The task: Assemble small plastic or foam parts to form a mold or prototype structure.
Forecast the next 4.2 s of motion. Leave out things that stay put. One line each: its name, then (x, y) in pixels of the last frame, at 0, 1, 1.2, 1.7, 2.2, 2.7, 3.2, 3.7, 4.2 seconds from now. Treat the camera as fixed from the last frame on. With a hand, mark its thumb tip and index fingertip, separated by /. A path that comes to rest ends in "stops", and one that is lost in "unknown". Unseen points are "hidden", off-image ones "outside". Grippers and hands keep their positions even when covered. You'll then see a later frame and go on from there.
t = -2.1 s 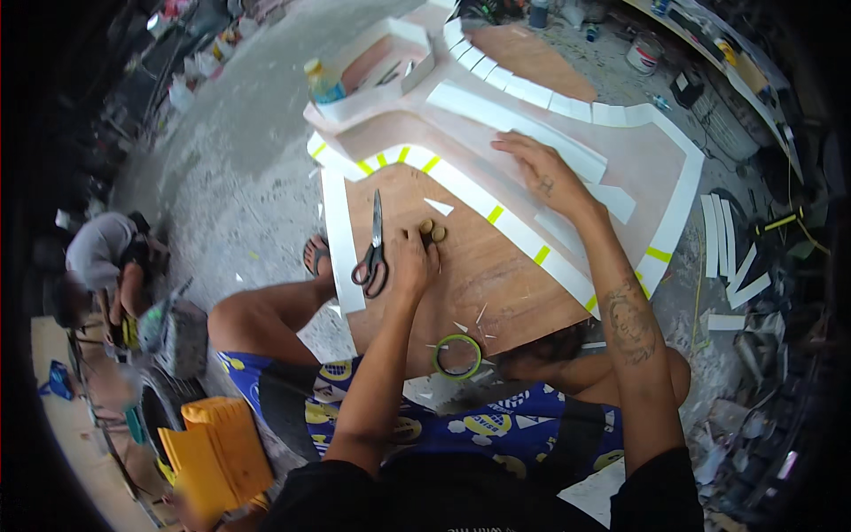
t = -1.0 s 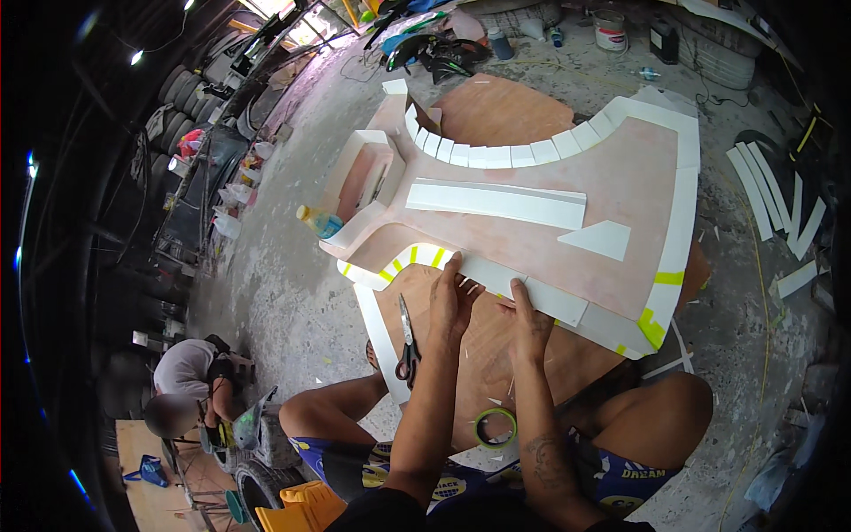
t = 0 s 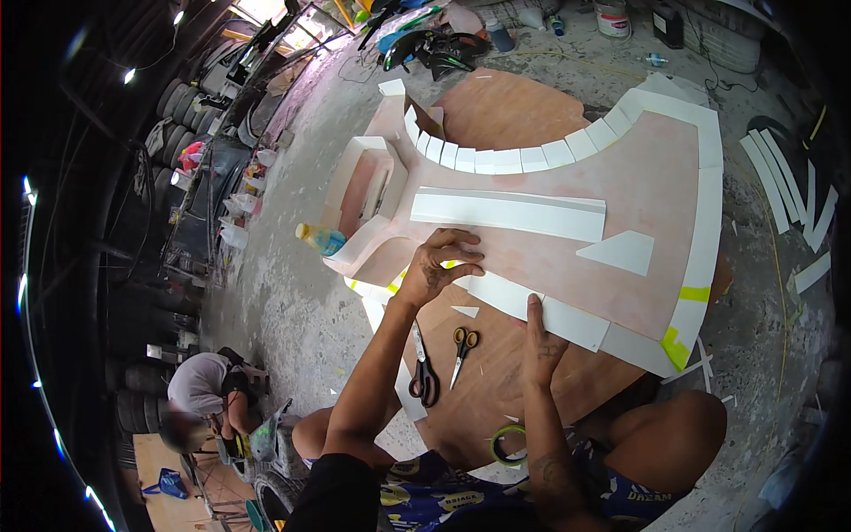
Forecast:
left hand: (478, 274)/(482, 259) (464, 274)/(476, 256) (470, 270)/(474, 246) (475, 272)/(477, 250) (471, 275)/(475, 252) (473, 275)/(476, 253) (470, 279)/(474, 251) (474, 275)/(474, 252) (470, 277)/(474, 282)
right hand: (531, 297)/(541, 295) (534, 298)/(550, 292) (519, 302)/(535, 296) (478, 283)/(486, 281) (480, 285)/(482, 283) (475, 288)/(480, 284) (472, 289)/(478, 284) (478, 285)/(484, 281) (479, 281)/(480, 283)

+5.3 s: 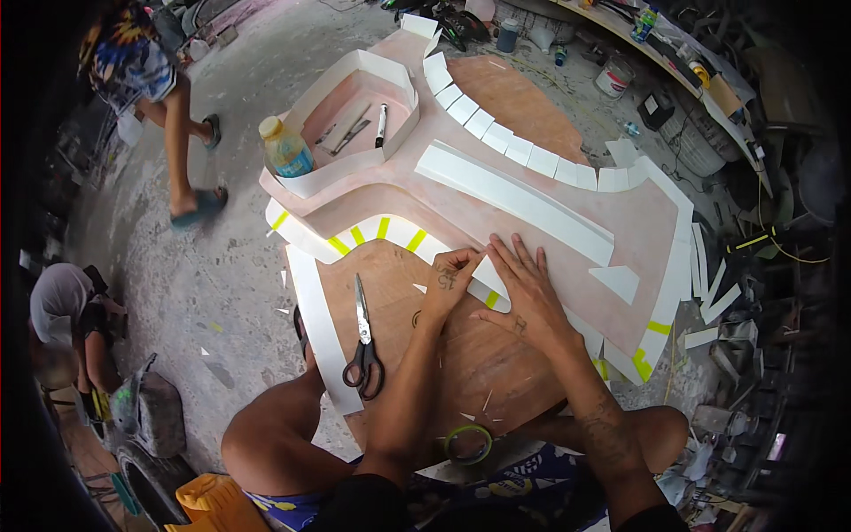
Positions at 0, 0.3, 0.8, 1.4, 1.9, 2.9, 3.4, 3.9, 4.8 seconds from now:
left hand: (481, 252)/(485, 264) (488, 255)/(493, 268) (492, 261)/(496, 269) (491, 256)/(484, 266) (492, 255)/(485, 265) (515, 286)/(509, 275) (514, 291)/(510, 272) (514, 294)/(511, 278) (511, 298)/(507, 283)
right hand: (479, 316)/(495, 243) (496, 317)/(500, 247) (505, 319)/(505, 248) (509, 311)/(503, 249) unknown

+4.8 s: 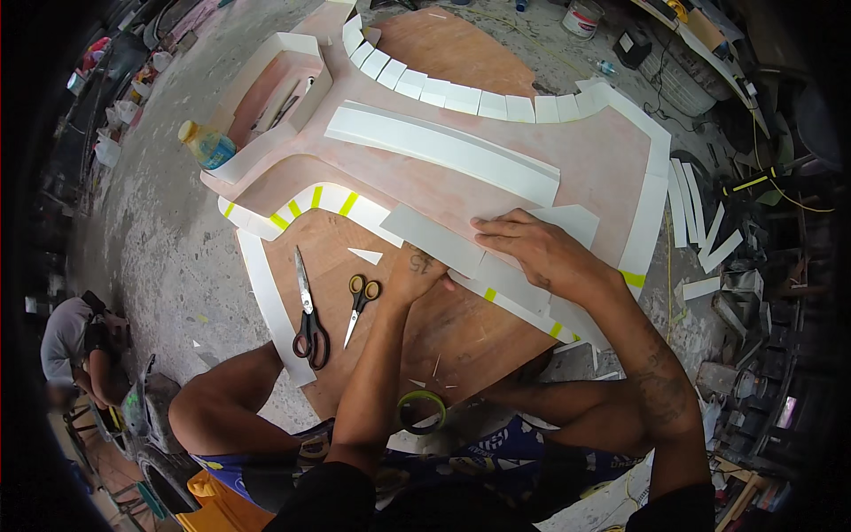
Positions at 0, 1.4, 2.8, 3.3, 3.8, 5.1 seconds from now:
left hand: (448, 255)/(443, 239) (448, 252)/(446, 238) (412, 229)/(417, 225) (457, 249)/(449, 235) (447, 253)/(447, 248) (463, 288)/(460, 295)
right hand: (519, 254)/(481, 241) (513, 257)/(482, 246) (516, 254)/(486, 247) (518, 246)/(488, 243) (513, 246)/(485, 242) (535, 290)/(509, 281)

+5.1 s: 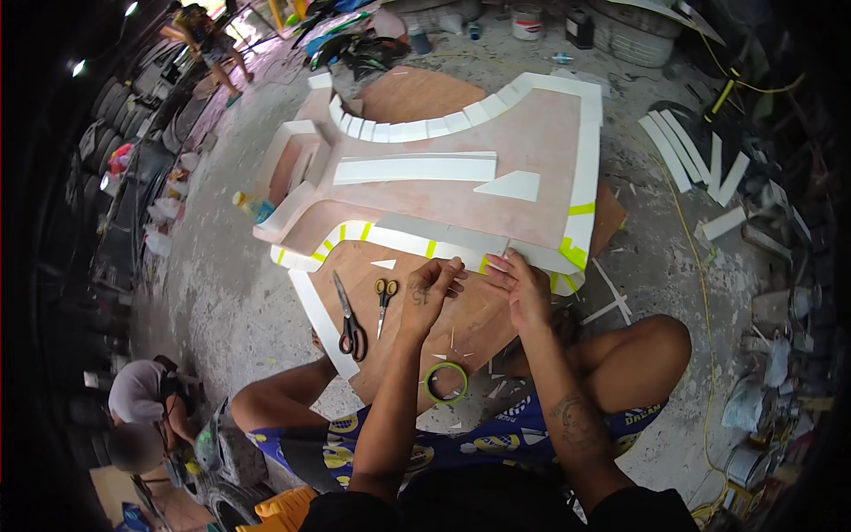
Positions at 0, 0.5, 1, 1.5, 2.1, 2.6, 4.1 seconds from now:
small scissors with black and yellow handles: (383, 302) (390, 296) (394, 304) (399, 319) (399, 318) (396, 307) (427, 293)
left hand: (453, 257)/(459, 269) (388, 301)/(377, 302) (404, 313)/(397, 308) (397, 337)/(387, 330) (401, 336)/(398, 325) (405, 324)/(392, 321) (437, 316)/(430, 309)
right hand: (514, 247)/(501, 252) (464, 262)/(458, 269) (468, 232)/(458, 236) (463, 233)/(458, 236) (462, 235)/(456, 238) (489, 249)/(475, 259) (472, 236)/(466, 235)

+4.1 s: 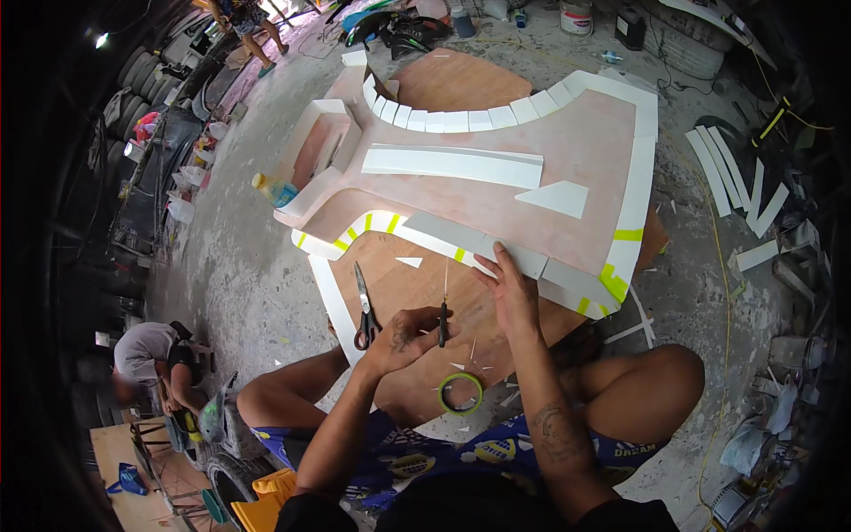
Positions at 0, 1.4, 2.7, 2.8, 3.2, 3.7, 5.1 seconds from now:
small scissors with black and yellow handles: (444, 307) (472, 286) (458, 306) (463, 308) (457, 306) (472, 296) (471, 292)
left hand: (452, 330)/(446, 320) (471, 316)/(466, 315) (447, 340)/(457, 327) (449, 344)/(456, 331) (446, 345)/(457, 331) (473, 328)/(465, 328) (466, 323)/(468, 319)

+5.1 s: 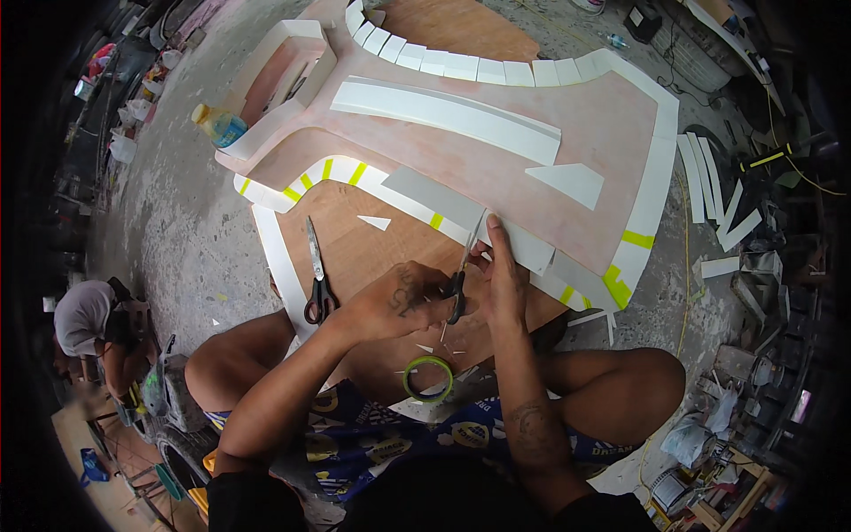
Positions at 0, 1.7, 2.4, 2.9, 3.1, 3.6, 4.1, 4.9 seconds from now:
small scissors with black and yellow handles: (460, 274) (421, 304) (414, 306) (344, 256) (359, 281) (346, 333) (325, 102) (385, 313)
left hand: (454, 312)/(452, 304) (390, 343)/(402, 318) (385, 343)/(407, 308) (330, 301)/(348, 272) (351, 315)/(360, 292) (370, 349)/(360, 331) (362, 147)/(352, 109) (398, 338)/(378, 336)
right hand: (496, 218)/(483, 223) (545, 255)/(535, 252) (529, 246)/(502, 246) (464, 226)/(453, 229) (464, 229)/(454, 229) (439, 299)/(455, 295) (542, 192)/(528, 178) (475, 249)/(434, 232)

